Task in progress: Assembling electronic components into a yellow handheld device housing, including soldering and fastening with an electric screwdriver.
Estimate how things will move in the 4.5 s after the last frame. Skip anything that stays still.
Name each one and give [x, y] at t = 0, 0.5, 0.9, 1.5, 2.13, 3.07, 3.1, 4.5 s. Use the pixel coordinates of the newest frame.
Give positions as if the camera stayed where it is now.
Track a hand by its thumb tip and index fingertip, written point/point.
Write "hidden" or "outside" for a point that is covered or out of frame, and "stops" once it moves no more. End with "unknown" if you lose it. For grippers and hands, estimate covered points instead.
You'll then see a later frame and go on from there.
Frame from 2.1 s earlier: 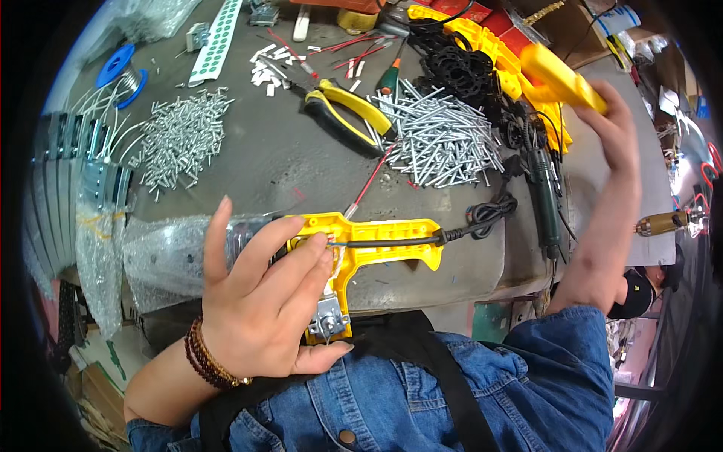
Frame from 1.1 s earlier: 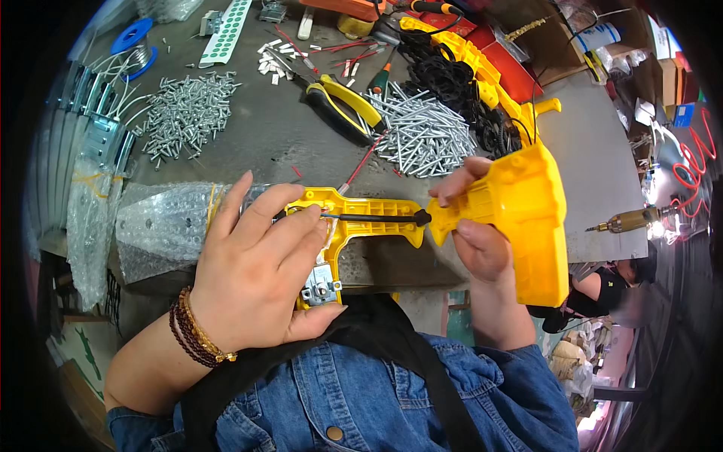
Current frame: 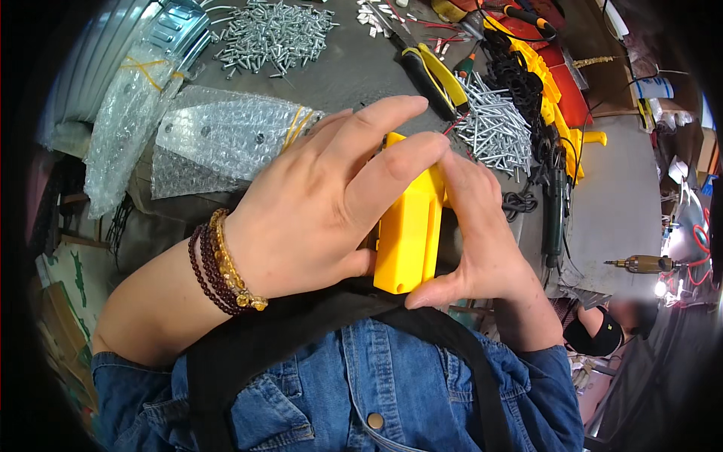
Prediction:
yellow tool body with bubble-wrapped heating plate: [316, 141] [307, 134] [307, 133] [362, 160] [342, 166] stops
yellow plastic housing cover: [411, 209] [411, 200] [395, 203] [408, 182] [420, 188] [403, 184] stops
few long silver screws: hidden hidden hidden hidden [492, 155] [475, 146] [468, 137] [427, 134]
left hand: [378, 235]/[437, 141] [377, 233]/[440, 135] [349, 241]/[427, 137] [376, 200]/[414, 127] [404, 197]/[452, 159] [453, 165]/[459, 145] [450, 151]/[454, 142] [406, 127]/[428, 123]
right hand: [403, 309]/[441, 144] [406, 287]/[448, 143] [394, 285]/[424, 144] [434, 145]/[440, 157] [500, 169]/[500, 160] [495, 166]/[485, 158] [483, 166]/[472, 157] [407, 189]/[405, 184]

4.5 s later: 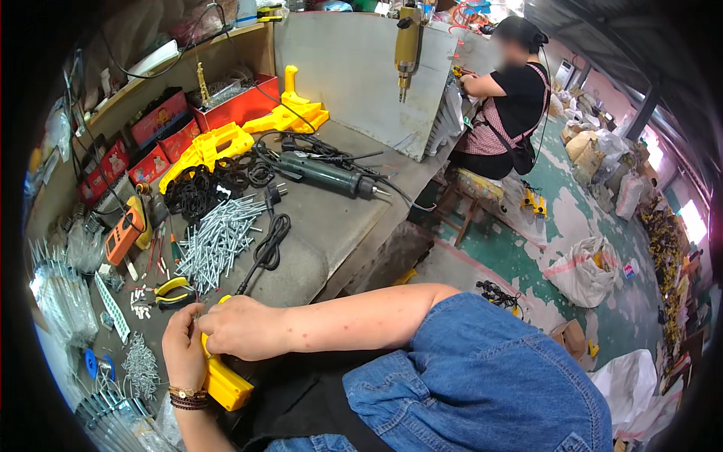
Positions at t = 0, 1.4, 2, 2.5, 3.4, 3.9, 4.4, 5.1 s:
few short silver screws: hidden hidden [154, 351] [169, 327] [232, 367] [232, 299] stops
few short silver screws: hidden hidden [150, 362] [146, 357] [237, 395] [237, 408] stops
short silver screw: hidden hidden hidden hidden hidden hidden [160, 376] [187, 351]
left hand: [198, 325]/[198, 309] [165, 363]/[156, 355] [150, 363]/[142, 366] [148, 363]/[144, 358] [250, 413]/[234, 402] [150, 398]/[141, 389] [159, 384]/[152, 383] [181, 356]/[182, 356]
right hand: [224, 350]/[223, 347] [171, 311]/[168, 307] [162, 353]/[154, 343] [170, 322]/[166, 320] [247, 357]/[229, 365] [251, 294]/[229, 301] [238, 286]/[215, 293] [232, 309]/[233, 298]

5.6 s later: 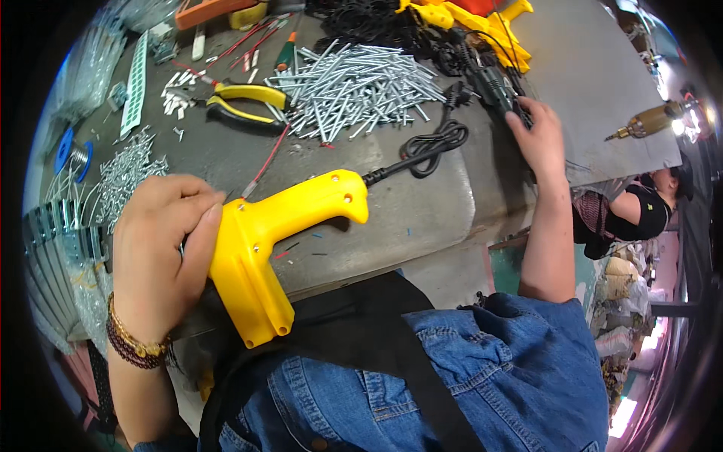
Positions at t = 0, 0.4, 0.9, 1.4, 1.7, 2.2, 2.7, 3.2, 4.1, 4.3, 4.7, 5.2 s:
yellow tool body with bubble-wrapped heating plate: [212, 249] [204, 260] [195, 262] [198, 256] [190, 254] [195, 253] [189, 253] [181, 229] [178, 232] [178, 232] [180, 289] [193, 283]
yellow plastic housing cover: [258, 240] [268, 253] [269, 251] [273, 250] [267, 253] [269, 248] [266, 252] [259, 236] [261, 249] [261, 248] [251, 301] [215, 280]
dark green electric screwdriver: [511, 104] [568, 111] [553, 146] [509, 113] [520, 124] [464, 53] [481, 74] [532, 262] [417, 332] [403, 352] [599, 323] [271, 100]
left hand: [202, 220]/[210, 199] [306, 234]/[312, 175] [305, 232]/[309, 177] [305, 232]/[307, 179] [310, 237]/[315, 179] [309, 236]/[309, 176] [313, 228]/[308, 176] [305, 179]/[289, 160] [303, 170]/[304, 164] [306, 169]/[305, 164] [323, 215]/[308, 195] [268, 303]/[235, 221]
right hand: [503, 109]/[514, 92] [559, 105]/[551, 85] [584, 192]/[468, 27] [515, 153]/[355, 39] [587, 261]/[370, 67] [584, 97]/[391, 5] [621, 225]/[422, 36] outside outside outside unknown

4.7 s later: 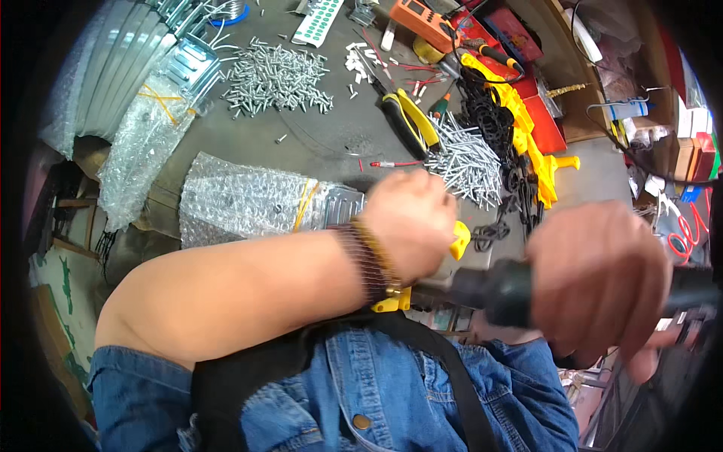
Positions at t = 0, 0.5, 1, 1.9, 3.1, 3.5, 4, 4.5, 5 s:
yellow tool body with bubble-wrapped heating plate: [345, 209] [357, 223] [356, 230] [344, 225] [349, 229] [347, 229] [343, 228] [343, 230] [351, 225]
yellow plastic housing cover: [407, 254] [403, 236] [399, 239] [391, 240] [394, 240] [392, 240] [386, 240] [388, 239] [393, 233]
dark green electric screwdriver: [587, 294] [549, 184] [527, 269] [481, 263] [479, 267] [480, 268] [497, 246] [496, 239] [495, 232]
left hand: [433, 231]/[425, 213] [373, 265]/[377, 194] [338, 250]/[373, 195] [332, 246]/[371, 195] [330, 249]/[382, 183] [331, 245]/[376, 190] [333, 245]/[371, 194] [330, 247]/[384, 192] [333, 245]/[401, 174]
right hand: [622, 383]/[604, 353] [606, 278]/[569, 167] [560, 315]/[558, 263] [528, 280]/[522, 256] [525, 279]/[522, 257] [525, 286]/[524, 261] [539, 255]/[535, 234] [538, 244]/[532, 223] [535, 236]/[529, 216]

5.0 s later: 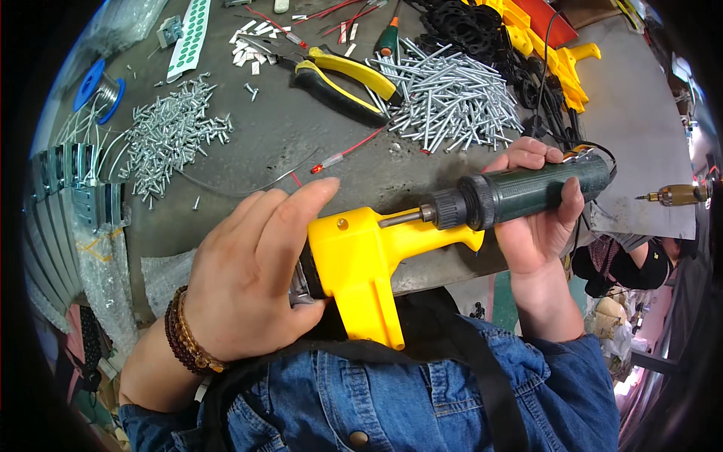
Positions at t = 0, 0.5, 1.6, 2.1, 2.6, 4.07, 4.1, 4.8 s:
yellow tool body with bubble-wrapped heating plate: [303, 271] [301, 273] [312, 253] [295, 259] [287, 259] [201, 164] stops
yellow plastic housing cover: [364, 258] [363, 260] [387, 254] [373, 247] [365, 241] [233, 94] stops
dark green electric screwdriver: [520, 193] [508, 199] hidden hidden [618, 157] hidden hidden hidden
bundled black power cord with plug: [517, 176] [517, 176] [517, 176] [517, 176] [517, 176] outside outside outside
bubble-wrapped heating plate with white leads: [104, 258] [104, 258] [104, 258] [104, 258] [104, 258] [94, 227] [91, 230] [110, 246]
left hand: [305, 286]/[335, 184] [313, 308]/[325, 173] [351, 280]/[330, 219] [339, 279]/[321, 215] [280, 297]/[269, 217] [144, 228]/[123, 183] [133, 240]/[105, 197] [140, 263]/[106, 240]
right hand: [579, 191]/[564, 158] [579, 189]/[561, 156] outside/[297, 414] unknown

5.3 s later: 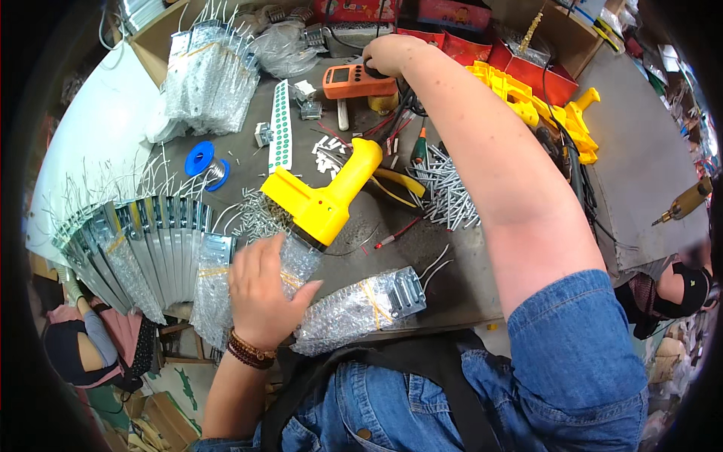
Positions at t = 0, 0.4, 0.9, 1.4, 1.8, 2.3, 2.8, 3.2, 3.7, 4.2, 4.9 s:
yellow tool body with bubble-wrapped heating plate: [305, 240] [288, 235] [290, 233] [290, 232] [290, 234] [292, 232] [292, 232] [291, 233] [292, 232] [296, 231] [226, 359]
yellow plastic housing cover: [323, 195] [306, 189] [307, 188] [308, 187] [309, 188] [311, 187] [310, 187] [309, 188] [311, 187] [316, 187] [243, 279]
left hand: [310, 284]/[288, 240] [289, 269]/[267, 223] [286, 269]/[267, 222] [286, 270]/[267, 222] [290, 270]/[268, 222] [290, 269]/[269, 222] [289, 269]/[268, 221] [289, 269]/[269, 221] [291, 269]/[270, 222] [297, 267]/[272, 220] [242, 362]/[194, 312]
right hand: [375, 63]/[369, 61] [376, 67]/[373, 62] [371, 64]/[374, 63] [373, 64]/[373, 62] [372, 67]/[372, 65] [372, 66]/[369, 64] [371, 66]/[369, 62] [371, 66]/[369, 63] [370, 67]/[368, 64] [373, 63]/[371, 59] outside

